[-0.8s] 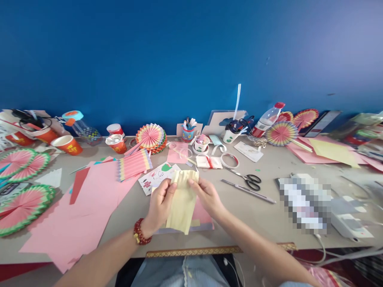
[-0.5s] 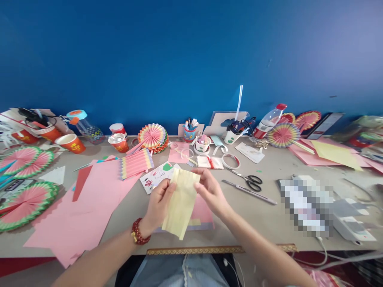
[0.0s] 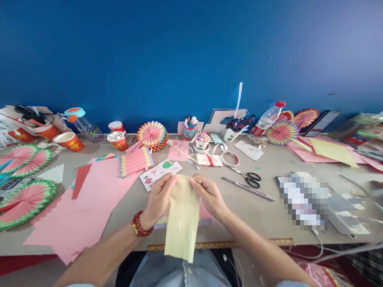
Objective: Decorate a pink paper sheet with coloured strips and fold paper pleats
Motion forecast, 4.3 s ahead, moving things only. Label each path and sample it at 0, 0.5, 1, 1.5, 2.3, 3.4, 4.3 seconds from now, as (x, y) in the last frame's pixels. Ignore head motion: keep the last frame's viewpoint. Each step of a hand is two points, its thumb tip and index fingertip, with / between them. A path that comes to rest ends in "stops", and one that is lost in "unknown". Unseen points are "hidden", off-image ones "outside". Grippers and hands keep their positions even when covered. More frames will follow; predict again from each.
pale yellow creased paper sheet: (183, 217) (192, 204) (184, 201) (188, 194) (190, 197) (196, 191) (185, 183)
left hand: (177, 176)/(174, 187) (188, 197)/(186, 197) (178, 195)/(173, 204) (181, 200)/(180, 207) (179, 208)/(177, 215) (195, 201)/(201, 188) (186, 199)/(186, 188)
right hand: (192, 179)/(197, 191) (199, 172)/(202, 184) (191, 203)/(193, 208) (192, 203)/(193, 204) (202, 182)/(202, 192) (205, 197)/(199, 193) (197, 199)/(199, 197)

